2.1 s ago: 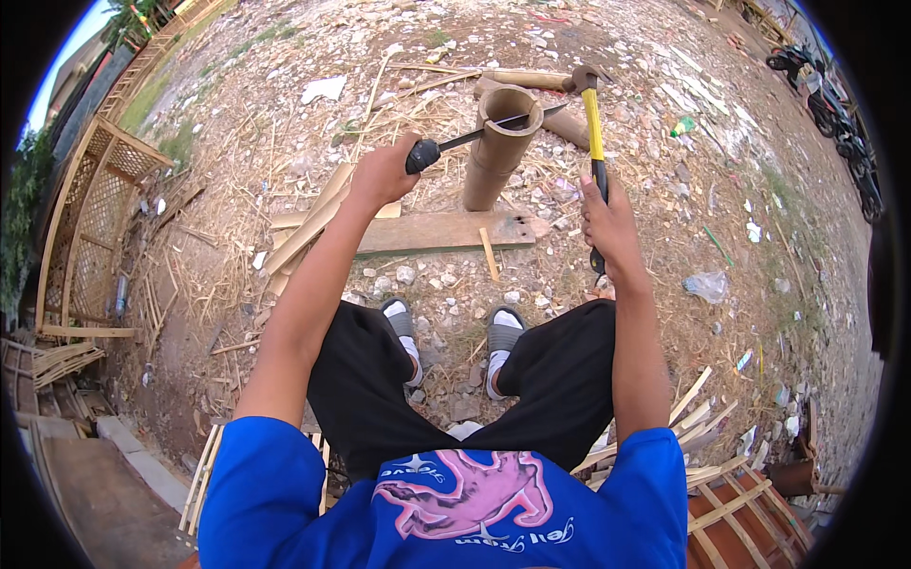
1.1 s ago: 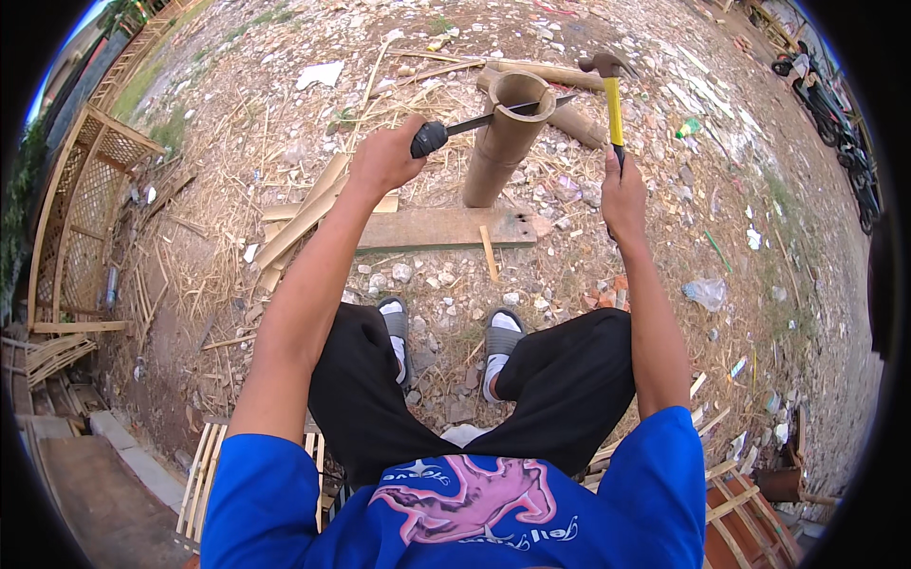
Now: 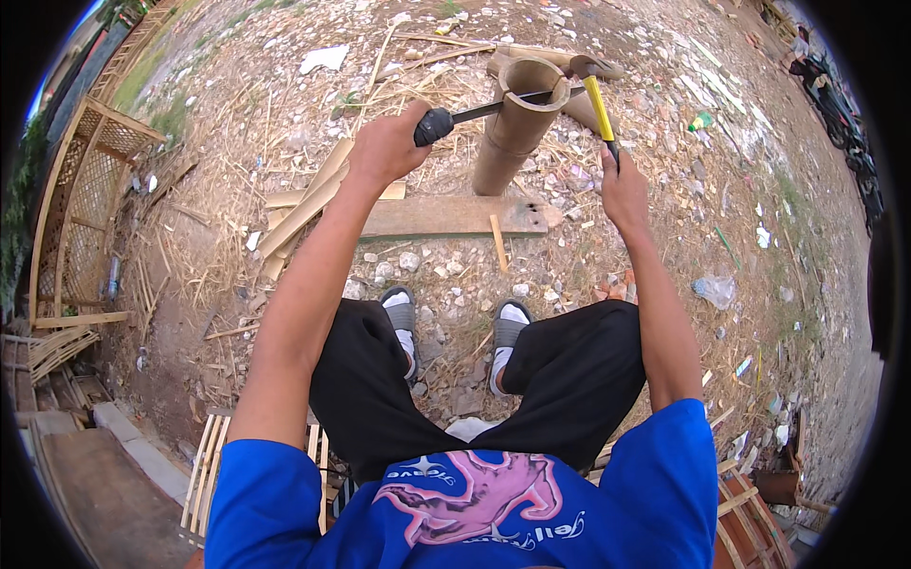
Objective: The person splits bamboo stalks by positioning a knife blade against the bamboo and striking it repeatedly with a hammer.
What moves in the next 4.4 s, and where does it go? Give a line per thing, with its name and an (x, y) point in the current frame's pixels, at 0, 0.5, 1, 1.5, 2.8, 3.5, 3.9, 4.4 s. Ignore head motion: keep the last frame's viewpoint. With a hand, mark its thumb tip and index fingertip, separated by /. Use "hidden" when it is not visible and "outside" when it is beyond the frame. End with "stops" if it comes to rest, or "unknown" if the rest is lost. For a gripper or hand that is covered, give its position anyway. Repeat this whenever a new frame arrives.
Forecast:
black-handled knife: (477, 112) (475, 114) (464, 110) (479, 112) (451, 82) (456, 91) (413, 102) (396, 95)
thick hollow bamboo section: (514, 129) (511, 131) (504, 127) (516, 129) (473, 90) (476, 92) (420, 113) (399, 107)
hammer with yellow and black handle: (604, 125) (621, 141) (645, 97) (602, 131) (518, 172) (520, 194) (489, 192) (484, 176)
metal claw hammer head: (584, 67) (605, 83) (644, 22) (585, 72) (504, 174) (486, 190) (476, 200) (473, 182)
left hand: (425, 143)/(423, 115) (424, 147)/(423, 115) (416, 144)/(413, 110) (426, 143)/(423, 115) (411, 110)/(412, 87) (414, 110)/(413, 85) (383, 129)/(380, 107) (372, 123)/(369, 103)
right hand: (605, 150)/(611, 164) (618, 163)/(622, 177) (634, 123)/(626, 142) (604, 157)/(605, 172) (518, 178)/(521, 176) (518, 200)/(521, 198) (496, 191)/(499, 188) (491, 171)/(495, 169)

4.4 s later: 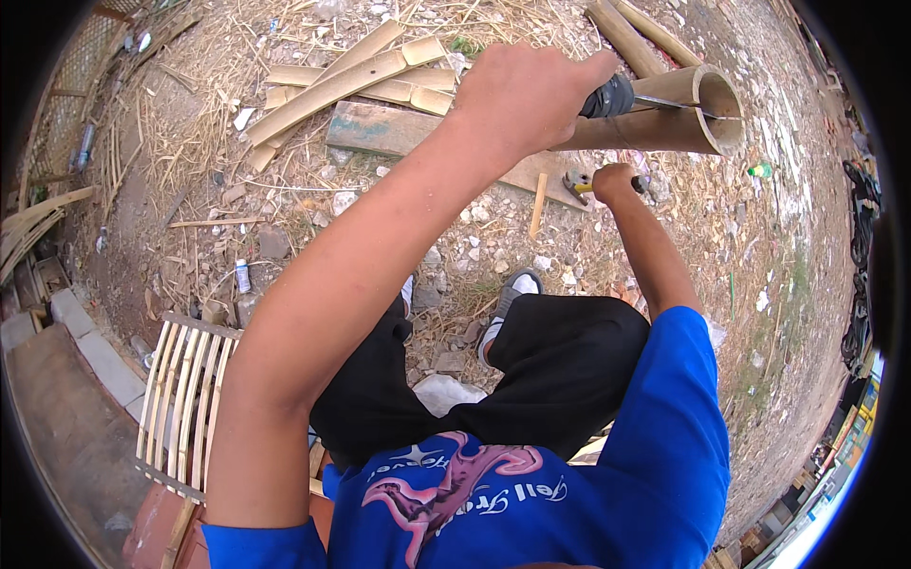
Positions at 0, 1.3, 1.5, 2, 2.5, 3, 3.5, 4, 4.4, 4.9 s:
black-handled knife: (648, 100) (671, 147) (701, 175) (718, 184) (713, 185) (712, 173) (709, 170) (698, 153) (702, 154) (694, 145)
thick hollow bamboo section: (641, 122) (668, 173) (706, 206) (726, 214) (723, 214) (723, 204) (721, 207) (713, 187) (720, 191) (711, 181)
hammer with yellow and black handle: (589, 186) (670, 280) (781, 282) (845, 307) (770, 265) (757, 261) (768, 253) (736, 246) (775, 252) (858, 278)
metal claw hammer head: (572, 185) (661, 238) (807, 218) hidden (797, 205) (783, 205) (786, 196) (751, 190) (801, 199) (804, 196)
left hand: (568, 100)/(588, 68) (582, 137)/(611, 106) (619, 166)/(647, 133) (644, 177)/(668, 145) (632, 181)/(659, 145) (637, 170)/(659, 135) (639, 174)/(661, 136) (632, 164)/(648, 123) (631, 163)/(651, 121) (618, 153)/(640, 111)
right hand: (602, 188)/(604, 185) (670, 303)/(672, 311) (770, 298)/(755, 302) (826, 305)/(805, 302) (763, 278)/(749, 285) (750, 274)/(738, 283) (762, 272)/(748, 282) (732, 262)/(720, 274) (768, 268)/(747, 278) (855, 284)/(833, 277)

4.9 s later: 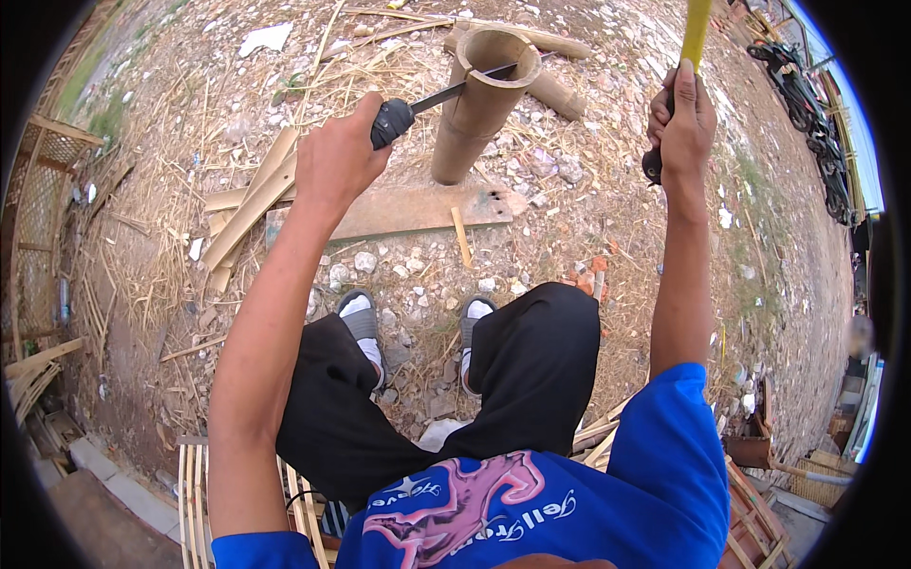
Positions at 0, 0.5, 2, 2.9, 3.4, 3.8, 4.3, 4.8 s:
black-handled knife: (438, 97) (443, 94) (427, 89) (424, 88) (404, 84) (416, 78) (413, 77) (414, 89)
thick hollow bamboo section: (475, 111) (482, 108) (469, 105) (469, 99) (464, 91) (462, 90) (451, 91) (449, 101)
hammer with yellow and black handle: (689, 60) (622, 117) (683, 39) (641, 35) (576, 169) (526, 227) (501, 214) (491, 190)
metal claw hammer head: (605, 55) (605, 49) hidden hidden (556, 116) (503, 194) (477, 206) (468, 205)
left hand: (381, 145)/(376, 108) (390, 141)/(375, 111) (377, 140)/(365, 102) (372, 139)/(361, 105) (355, 143)/(334, 105) (367, 133)/(349, 100) (367, 129)/(354, 95) (377, 129)/(363, 102)
right hand: (689, 68)/(663, 87) (621, 131)/(619, 157) (678, 44)/(660, 67) (642, 42)/(631, 71) (579, 190)/(580, 209) (529, 241)/(532, 248) (518, 206)/(504, 212) (495, 164)/(500, 177)

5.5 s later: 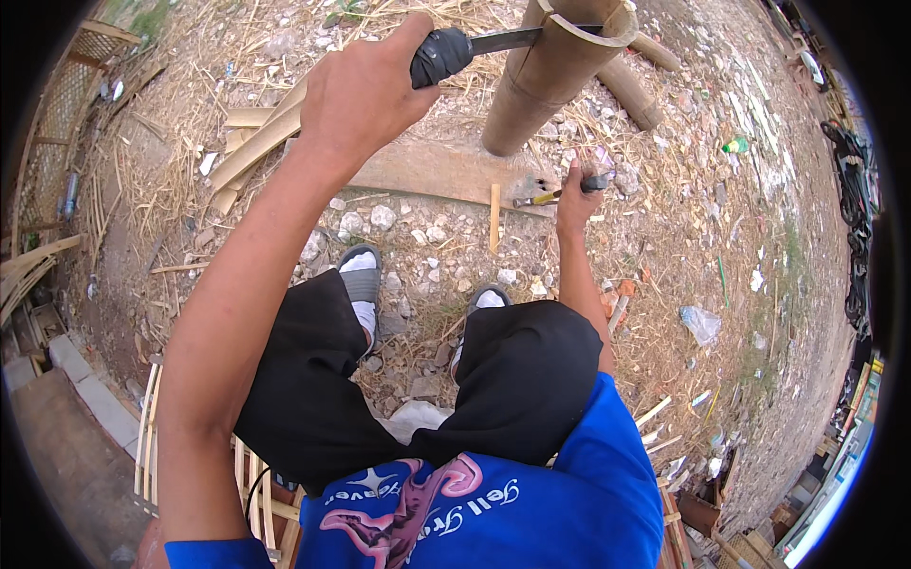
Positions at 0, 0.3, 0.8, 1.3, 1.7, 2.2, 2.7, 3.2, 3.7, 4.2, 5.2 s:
black-handled knife: (501, 41) (510, 34) (506, 29) (469, 47) (430, 39) (354, 60) (370, 70) (435, 21) (532, 44) (546, 172) (165, 62)
thick hollow bamboo section: (547, 74) (551, 72) (554, 74) (540, 88) (534, 84) (519, 87) (519, 90) (537, 82) (563, 104) (565, 125) outside
hammer with yellow and black handle: (555, 195) (556, 207) (567, 242) (531, 289) (728, 298) hidden (698, 191) (542, 258) (684, 250) (714, 367) (807, 374)
metal claw hammer head: (521, 202) (518, 205) (532, 205) (526, 227) (722, 85) hidden (740, 19) (549, 78) (453, 131) stops
left hand: (422, 84)/(420, 38) (426, 81)/(422, 32) (413, 87)/(399, 32) (378, 116)/(362, 58) (351, 117)/(338, 50) (327, 124)/(305, 69) (332, 130)/(327, 63) (360, 104)/(355, 34) (369, 162)/(344, 52) (360, 280)/(334, 115) (160, 278)/(141, 177)
right hand: (576, 161)/(574, 180) (580, 181)/(578, 201) (563, 256)/(569, 240) (532, 315)/(532, 307) (668, 369)/(661, 325) unknown

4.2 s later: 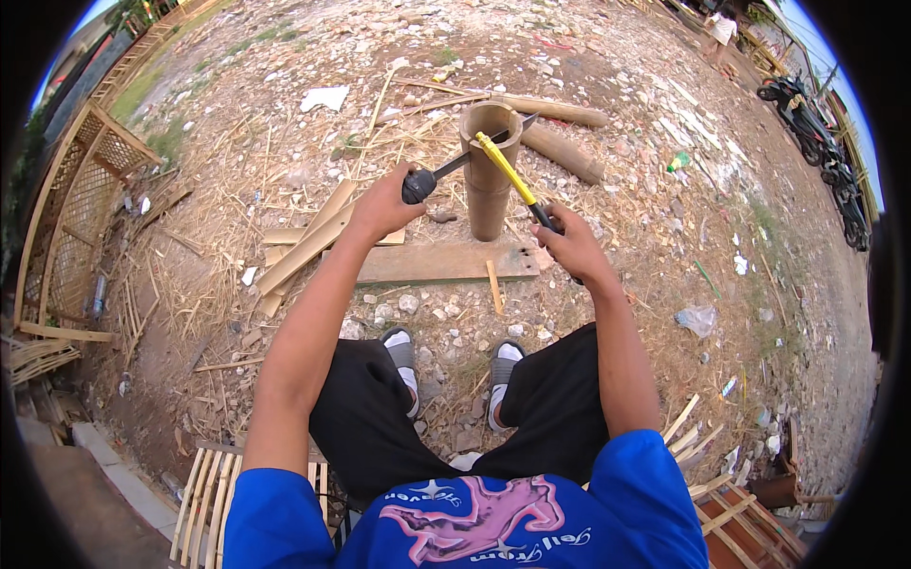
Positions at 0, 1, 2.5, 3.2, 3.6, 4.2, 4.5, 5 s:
black-handled knife: (451, 166) (368, 153) (393, 240) (392, 263) (411, 287) (386, 311) stops
thick hollow bamboo section: (488, 176) (426, 140) (378, 202) (399, 200) (401, 240) stops
hammer with yellow and black handle: (527, 196) (602, 187) (417, 194) (445, 172) (523, 162) (601, 262) (530, 257) (449, 279)
metal claw hammer head: (441, 216) (441, 216) hidden (452, 186) (516, 193) (551, 315) (465, 288) (363, 220)
left hand: (421, 209)/(409, 172) (366, 204)/(350, 185) (368, 259)/(361, 250) (375, 270)/(374, 254) (392, 311)/(389, 282) (589, 280)/(566, 273) (467, 247)/(474, 259) (340, 186)/(368, 200)
right hand: (535, 231)/(536, 222) (606, 221)/(608, 216) (426, 194)/(425, 191) (452, 186)/(458, 185) (523, 192)/(531, 196) (568, 307)/(570, 317) (520, 287)/(510, 284) (471, 301)/(464, 299)

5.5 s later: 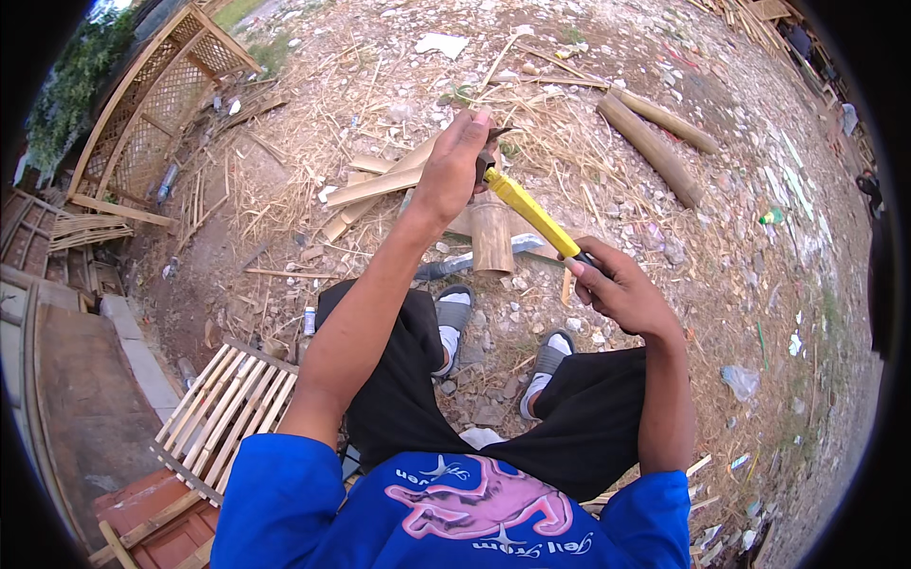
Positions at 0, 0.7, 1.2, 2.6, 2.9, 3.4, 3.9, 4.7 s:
hammer with yellow and black handle: (555, 236) (554, 237) (568, 234) (535, 230) (530, 241) (533, 257) (518, 224) (533, 226)
metal claw hammer head: (485, 156) (490, 180) (502, 177) (467, 177) (475, 196) (528, 266) (458, 211) (464, 213)
left hand: (479, 110)/(492, 140) (507, 140)/(503, 159) (515, 133)/(516, 152) (456, 93)/(490, 134) (444, 99)/(505, 150) (497, 170)/(510, 212) (456, 141)/(472, 169) (468, 152)/(488, 171)
right hand: (574, 267)/(566, 264) (575, 261)/(569, 262) (584, 257)/(581, 264) (545, 256)/(550, 250) (537, 263)/(546, 259) (512, 247)/(528, 263) (538, 219)/(556, 232) (546, 225)/(560, 226)

